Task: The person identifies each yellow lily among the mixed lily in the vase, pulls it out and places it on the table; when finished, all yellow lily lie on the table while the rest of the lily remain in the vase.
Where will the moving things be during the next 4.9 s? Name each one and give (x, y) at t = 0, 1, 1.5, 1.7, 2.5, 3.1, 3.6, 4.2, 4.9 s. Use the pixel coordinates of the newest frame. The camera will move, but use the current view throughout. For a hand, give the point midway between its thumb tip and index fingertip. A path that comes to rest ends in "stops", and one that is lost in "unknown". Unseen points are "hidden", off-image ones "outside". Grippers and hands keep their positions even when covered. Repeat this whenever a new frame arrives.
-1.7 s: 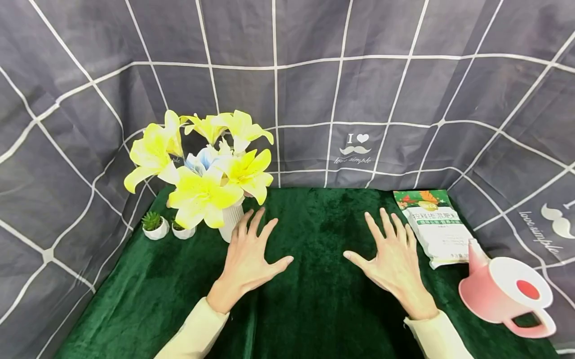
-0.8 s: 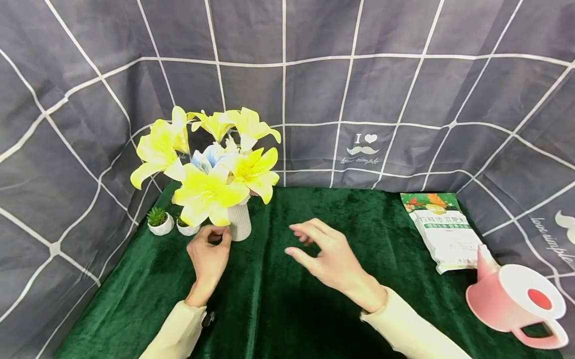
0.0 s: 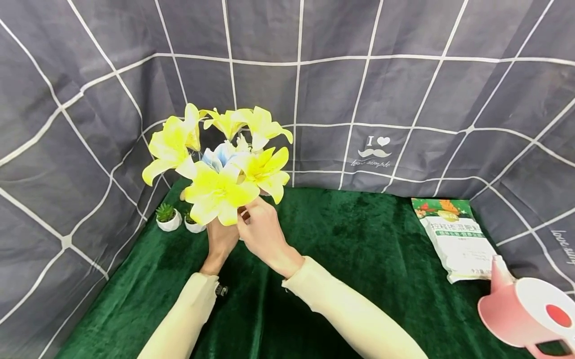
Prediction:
yellow artificial lily: (219, 194) (220, 194) (222, 190) (226, 188) (245, 185) (309, 179) (379, 165) (406, 187) (398, 201)
right hand: (236, 206) (233, 193) (234, 198) (242, 204) (258, 202) (286, 183) (360, 183) (405, 202) (402, 216)

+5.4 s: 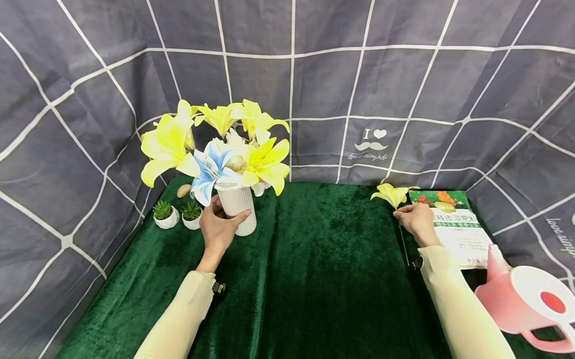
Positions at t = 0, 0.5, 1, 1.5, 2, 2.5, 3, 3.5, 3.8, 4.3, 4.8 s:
yellow artificial lily: (264, 166) (264, 166) (264, 166) (264, 166) (260, 162) (259, 164) (260, 163) (267, 159) (274, 158) (294, 159) (324, 157)
right hand: (398, 212) (401, 210) (376, 188) (292, 184) (263, 172) (257, 169) (266, 162) (276, 161) (269, 165) (276, 164) (298, 161)

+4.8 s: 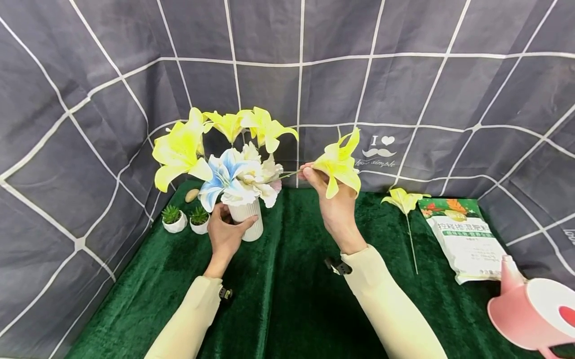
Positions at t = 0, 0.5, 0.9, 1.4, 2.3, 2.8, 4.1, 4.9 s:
yellow artificial lily: (336, 165) (376, 157) (382, 151) (377, 182) (374, 200) (374, 200) (358, 192) (358, 192)
right hand: (307, 167) (346, 168) (374, 176) (380, 200) (379, 216) (383, 215) (286, 152) (267, 157)

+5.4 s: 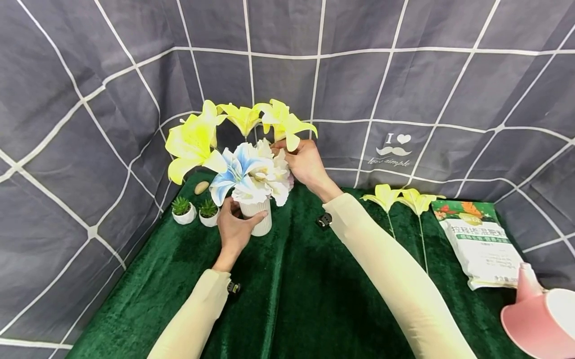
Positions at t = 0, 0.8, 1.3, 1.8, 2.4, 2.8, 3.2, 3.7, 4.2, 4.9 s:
yellow artificial lily: (285, 123) (300, 111) (326, 102) (360, 93) (404, 89) (470, 82) (486, 79) (382, 141) (356, 176) (356, 190)
right hand: (277, 149) (283, 138) (304, 127) (327, 115) (362, 109) (411, 101) (438, 116) (380, 165) (359, 197) (358, 209)

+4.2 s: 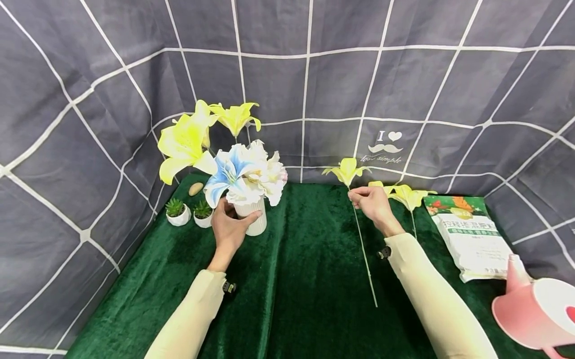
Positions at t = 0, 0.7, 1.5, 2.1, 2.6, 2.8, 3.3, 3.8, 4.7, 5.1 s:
yellow artificial lily: (347, 174) (348, 187) (341, 184) stops
yellow artificial lily: (234, 119) (234, 119) (234, 119) (234, 119) (234, 119) (234, 119) (234, 120) (241, 119) (258, 105) (268, 95)
right hand: (352, 194) (352, 206) (359, 196) (308, 153) (257, 135) (247, 137) (241, 144) (245, 144) (253, 133) (262, 126)

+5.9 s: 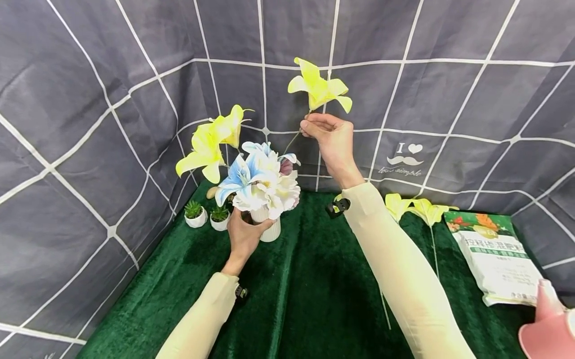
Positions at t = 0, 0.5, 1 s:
yellow artificial lily: (318, 91) (337, 95) (366, 92)
right hand: (305, 121) (314, 119) (337, 113)

